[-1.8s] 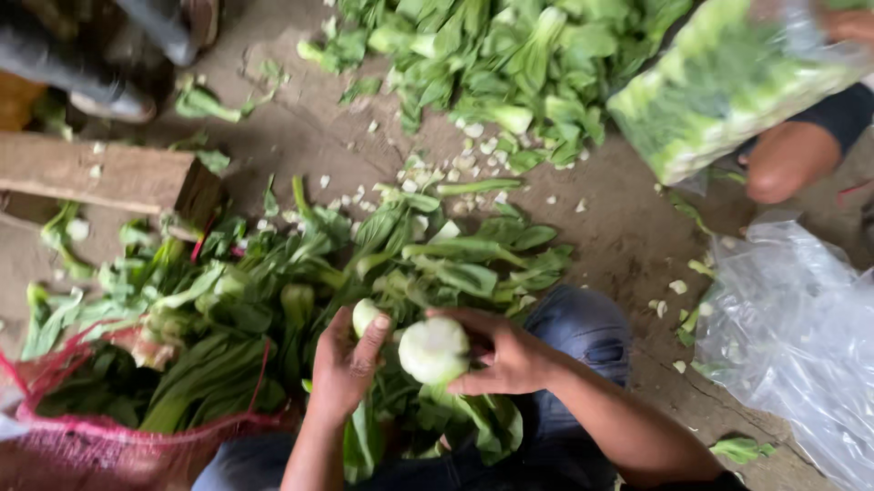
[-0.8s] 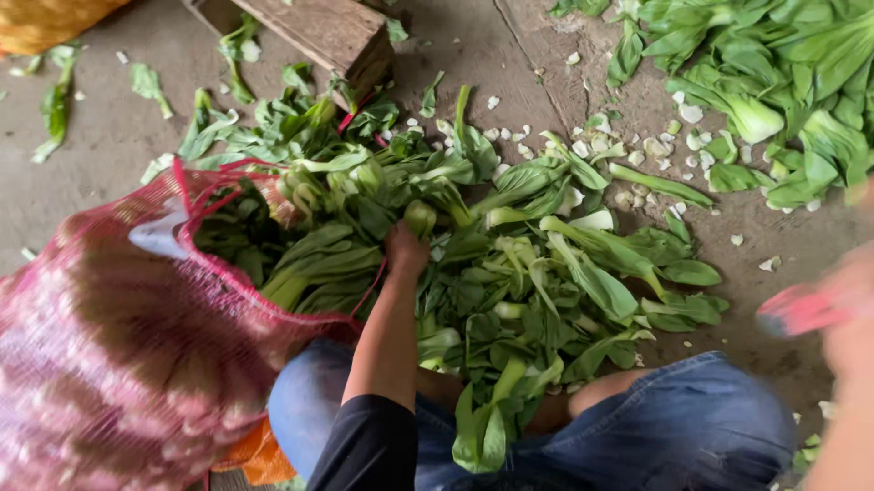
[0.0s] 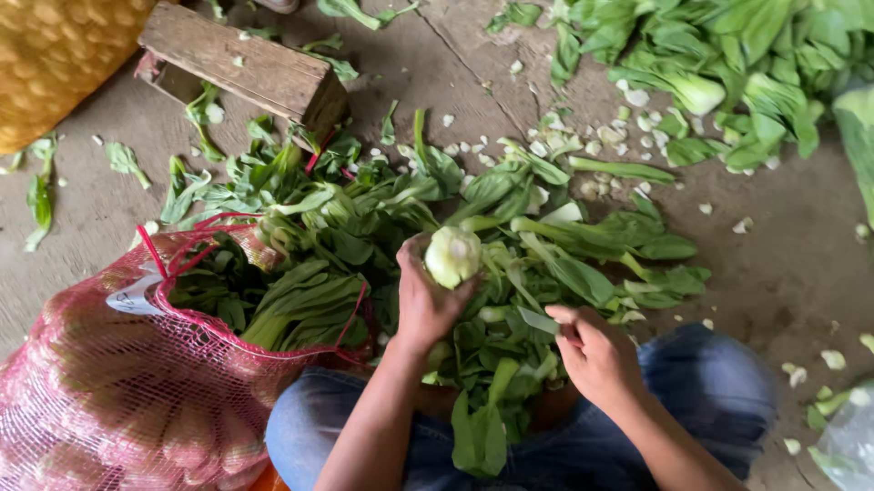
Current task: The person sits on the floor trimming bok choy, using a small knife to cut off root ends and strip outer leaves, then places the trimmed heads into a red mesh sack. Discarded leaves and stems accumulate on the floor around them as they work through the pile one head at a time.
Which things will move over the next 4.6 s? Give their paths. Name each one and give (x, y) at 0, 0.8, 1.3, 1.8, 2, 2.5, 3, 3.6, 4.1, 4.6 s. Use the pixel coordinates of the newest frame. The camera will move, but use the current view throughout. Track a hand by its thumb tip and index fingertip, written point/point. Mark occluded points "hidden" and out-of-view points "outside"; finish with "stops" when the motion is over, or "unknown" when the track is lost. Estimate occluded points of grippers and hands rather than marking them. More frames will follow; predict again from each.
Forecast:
small knife with red handle: (542, 322) (493, 366) (546, 348) (494, 369) (498, 377) (555, 360) (610, 345) (622, 286) (754, 200) (603, 265)
bok choy head: (452, 258) (493, 356) (475, 349) (496, 340) (502, 338) (488, 309) (569, 312) (559, 330) hidden hidden
left hand: (477, 280)/(422, 239) (516, 376)/(462, 336) (503, 370)/(445, 324) (501, 372)/(483, 308) (499, 372)/(490, 305) (489, 318)/(492, 275) (495, 338)/(514, 308) (440, 303)/(428, 286) (374, 240)/(367, 238) (359, 196)/(303, 189)
right hand: (562, 333)/(555, 310) (534, 364)/(536, 354) (534, 366)/(533, 339) (517, 369)/(521, 319) (533, 373)/(536, 321) (515, 367)/(522, 321) (573, 350)/(591, 322) (589, 320)/(580, 316) (733, 169)/(732, 137) (587, 272)/(588, 256)

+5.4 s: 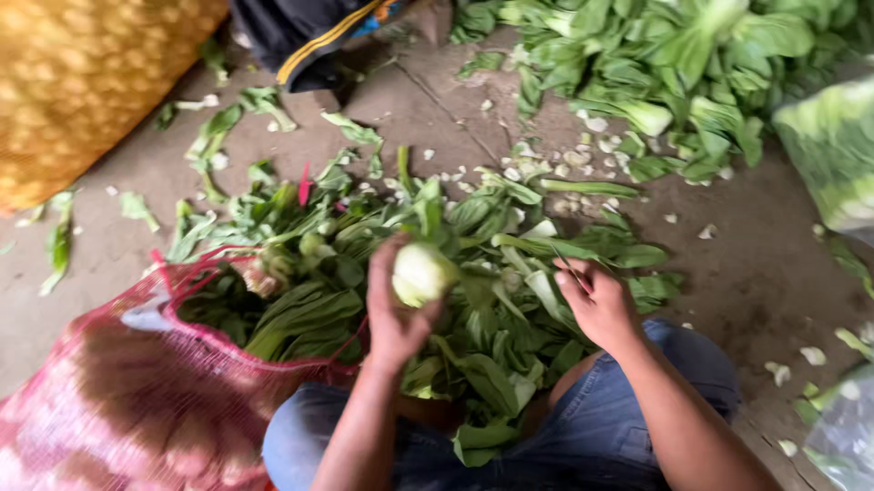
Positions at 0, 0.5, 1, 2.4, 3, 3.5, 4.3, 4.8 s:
small knife with red handle: (574, 273) (487, 371) (495, 358) (506, 397) (584, 296) (661, 196) (634, 228) (614, 246)
bok choy head: (422, 273) (467, 337) (472, 360) (485, 390) (466, 340) (599, 264) hidden hidden
left hand: (436, 291)/(394, 241) (482, 361)/(441, 308) (489, 376)/(447, 329) (491, 433)/(489, 361) (474, 345)/(458, 307) (471, 319)/(474, 310) (398, 252)/(391, 239) (411, 257)/(391, 225)
right hand: (559, 280)/(558, 264) (518, 360)/(511, 339) (518, 359)/(516, 341) (537, 372)/(534, 355) (504, 376)/(505, 315) (609, 214)/(599, 201) (611, 242)/(611, 231) (596, 241)/(600, 232)

